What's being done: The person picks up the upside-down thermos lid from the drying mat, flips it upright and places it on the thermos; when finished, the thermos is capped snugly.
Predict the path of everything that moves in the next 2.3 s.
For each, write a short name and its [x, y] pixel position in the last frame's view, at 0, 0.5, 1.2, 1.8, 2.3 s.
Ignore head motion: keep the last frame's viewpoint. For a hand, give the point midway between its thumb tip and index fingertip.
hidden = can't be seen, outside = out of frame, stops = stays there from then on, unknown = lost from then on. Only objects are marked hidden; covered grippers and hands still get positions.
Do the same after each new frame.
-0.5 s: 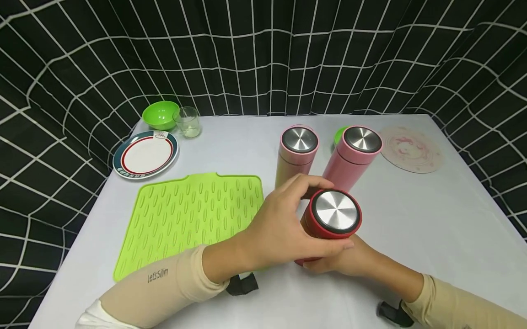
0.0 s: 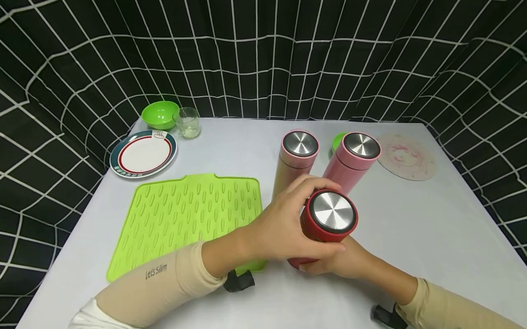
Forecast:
red thermos body: [308, 241] [306, 244] [392, 205] [392, 188] [395, 189]
red thermos lid with steel top: [331, 215] [327, 220] [433, 178] [432, 158] [434, 159]
left hand: [345, 218] [345, 222] [268, 239] [257, 228] [249, 229]
right hand: [304, 253] [304, 252] [375, 214] [381, 199] unknown

